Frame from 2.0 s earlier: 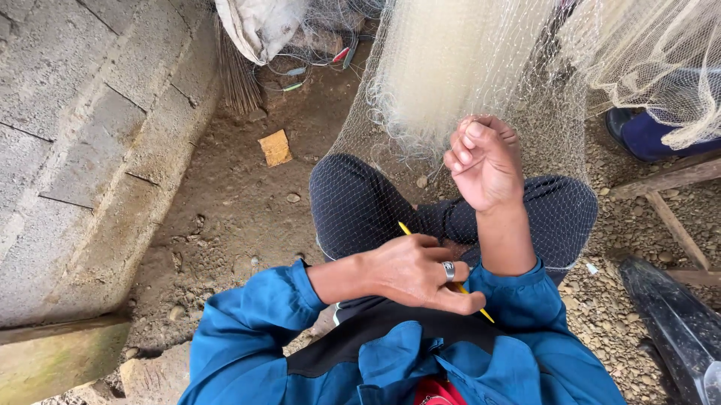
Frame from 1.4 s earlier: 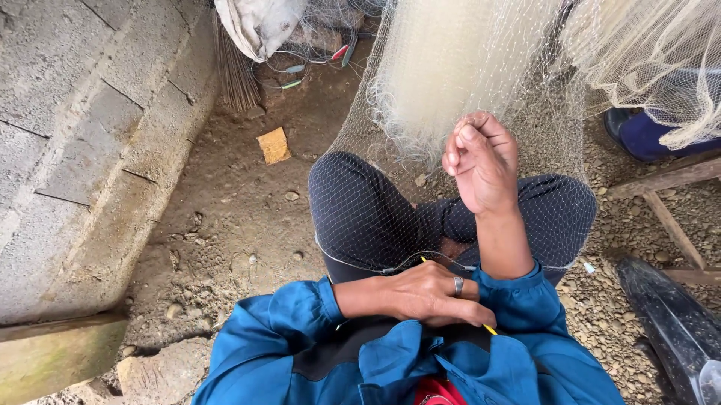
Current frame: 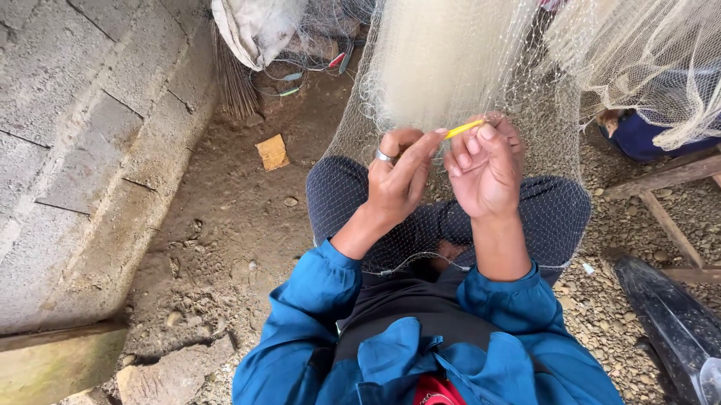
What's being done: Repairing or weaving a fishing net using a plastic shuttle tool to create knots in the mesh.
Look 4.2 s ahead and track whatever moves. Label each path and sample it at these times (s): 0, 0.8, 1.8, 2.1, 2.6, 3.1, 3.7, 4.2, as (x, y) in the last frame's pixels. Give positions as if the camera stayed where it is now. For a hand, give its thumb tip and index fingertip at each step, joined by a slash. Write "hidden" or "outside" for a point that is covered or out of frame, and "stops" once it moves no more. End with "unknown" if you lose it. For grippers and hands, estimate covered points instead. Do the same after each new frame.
yellow plastic netting shuttle: (434, 138) (477, 105) (428, 151) (456, 244) (448, 301) (450, 308) (435, 291) (428, 270)
left hand: (424, 145)/(441, 132) (482, 108)/(497, 80) (450, 154)/(472, 159) (482, 260)/(476, 261) (454, 316)/(479, 319) (457, 315)/(472, 313) (453, 295)/(469, 295) (437, 272)/(451, 271)
right hand: (481, 130)/(479, 134) (473, 120)/(472, 146) (463, 130)/(467, 128) (462, 138)/(463, 138) (469, 126)/(465, 125) (470, 129)/(467, 127) (473, 128)/(470, 128) (490, 127)/(482, 112)

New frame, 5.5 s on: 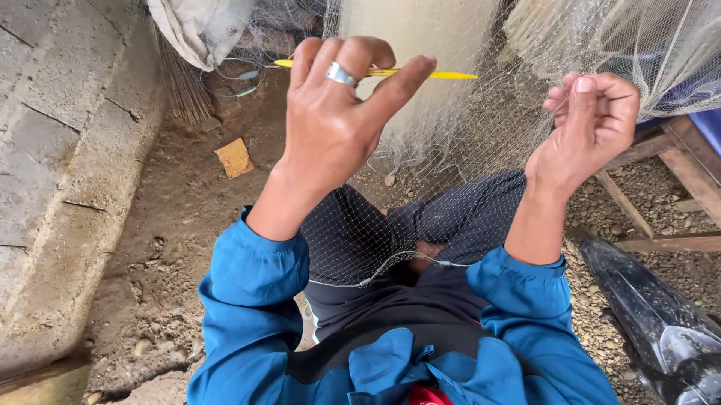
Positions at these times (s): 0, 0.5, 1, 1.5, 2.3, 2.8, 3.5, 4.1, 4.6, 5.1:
yellow plastic netting shuttle: (376, 71) (404, 114) (446, 182) (437, 223) (438, 239) (441, 245) (437, 261) (429, 254) (404, 174) (392, 226)
left hand: (389, 70)/(425, 55) (426, 107)/(447, 108) (458, 171)/(454, 172) (441, 210)/(461, 202) (434, 215)/(464, 215) (438, 222)/(466, 221) (427, 227)/(474, 215) (442, 234)/(456, 233) (403, 164)/(428, 137) (414, 203)/(418, 186)
right hand: (588, 78)/(588, 86) (608, 87)/(606, 97) (621, 88)/(619, 100) (585, 103)/(606, 95) (613, 123)/(587, 101) (596, 126)/(546, 116) (598, 135)/(563, 120) (567, 134)/(563, 129) (550, 151)/(565, 125) (464, 255)/(441, 262)

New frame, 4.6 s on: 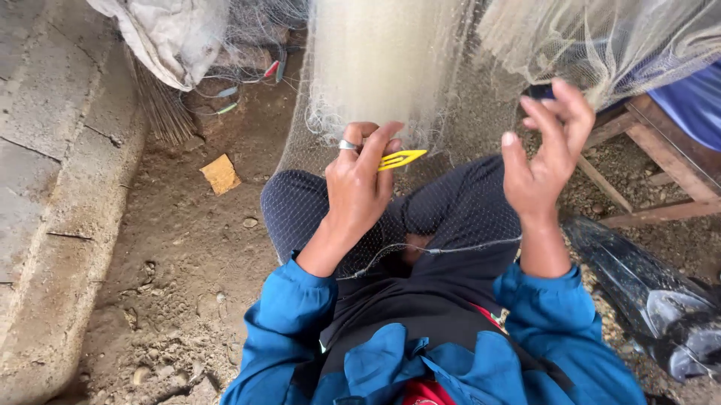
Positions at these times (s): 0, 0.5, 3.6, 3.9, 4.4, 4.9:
yellow plastic netting shuttle: (381, 164) (375, 215) (362, 284) (383, 281) (483, 349) (511, 382)
left hand: (379, 156)/(399, 127) (393, 191)/(396, 175) (368, 286)/(371, 278) (403, 284)/(391, 267) (503, 311)/(544, 332) outside/(580, 389)
right hand: (513, 130)/(522, 105) (452, 242)/(432, 254) (641, 261)/(648, 272) (599, 230)/(592, 232) (561, 128)/(580, 100) (568, 73)/(565, 84)

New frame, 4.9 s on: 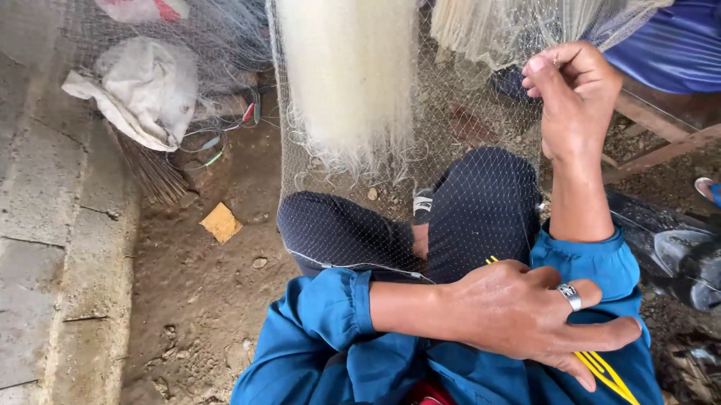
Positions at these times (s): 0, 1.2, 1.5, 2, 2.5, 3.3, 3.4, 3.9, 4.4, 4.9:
yellow plastic netting shuttle: (563, 334) (419, 110) (410, 106) (391, 114) (371, 120) (339, 129) (334, 129) (321, 127) (317, 141) (334, 161)
white nylon fishing net: (394, 142) (403, 146) (398, 147) (391, 143) (382, 139) (386, 136) (387, 131) (389, 141) (369, 120) (349, 117)
left hand: (597, 385)/(626, 323) (436, 111)/(433, 108) (433, 117)/(435, 123) (421, 126)/(425, 125) (402, 133)/(405, 130) (372, 141)/(368, 146) (369, 139)/(363, 146) (359, 136)/(358, 135) (347, 145)/(347, 144) (360, 160)/(357, 158)
right hand: (536, 56)/(536, 65) (564, 67)/(560, 72) (554, 63)/(540, 66) (475, 118)/(458, 109) (462, 128)/(457, 134) (422, 226)/(415, 194) (408, 233)/(393, 202) (427, 233)/(413, 246) (447, 140)/(448, 120) (426, 137)/(420, 131)

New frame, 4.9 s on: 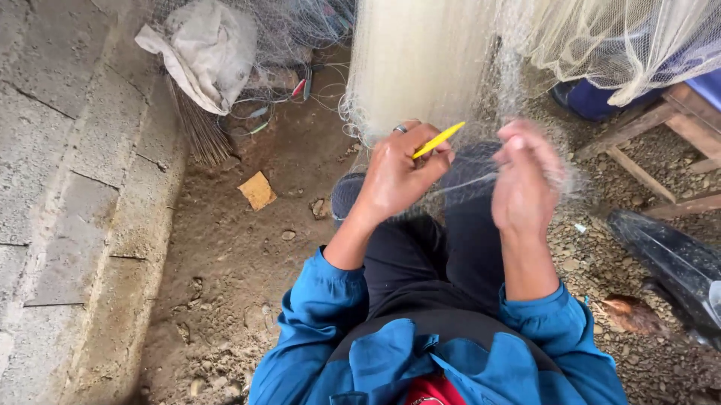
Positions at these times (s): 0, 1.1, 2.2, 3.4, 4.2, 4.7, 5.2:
yellow plastic netting shuttle: (420, 152) (398, 251) (395, 275) (478, 132) (415, 125) (410, 132) (410, 128)
white nylon fishing net: (442, 110) (451, 98) (449, 109) (465, 119) (450, 126) stops
left hand: (446, 155)/(444, 153) (404, 241)/(417, 227) (440, 272)/(457, 261) (506, 157)/(506, 149) (441, 143)/(436, 147) (437, 150)/(430, 152) (437, 140)/(434, 141)
right hand: (514, 142)/(510, 136) (538, 137)/(530, 136) (514, 152)/(521, 133) (563, 149)/(556, 144) (550, 136)/(544, 133) (541, 138)/(534, 136) (535, 151)/(523, 150)

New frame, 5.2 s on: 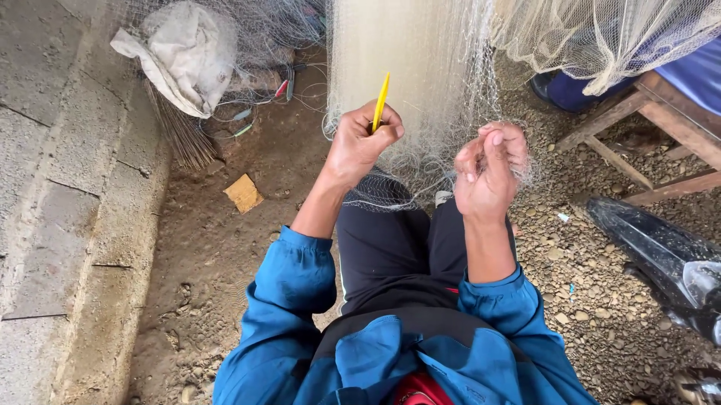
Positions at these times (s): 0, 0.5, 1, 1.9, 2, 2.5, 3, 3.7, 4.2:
yellow plastic netting shuttle: (377, 117) (393, 147) (464, 337) (427, 95) (429, 91) (447, 113) (482, 218) (386, 284) (432, 305)
left hand: (405, 128)/(403, 130) (396, 153)/(411, 129) (475, 351)/(495, 345) (452, 88)/(445, 109) (454, 90)/(445, 113) (471, 128)/(478, 142) (493, 248)/(494, 245) (390, 291)/(408, 290) (438, 316)/(460, 308)
right hand: (500, 135)/(487, 134) (515, 135)/(501, 130) (513, 133)/(504, 133) (514, 136)/(505, 136) (513, 136)/(505, 136) (508, 146)/(497, 145) (509, 135)/(493, 132) (529, 123)/(521, 125) (496, 147)/(511, 121)

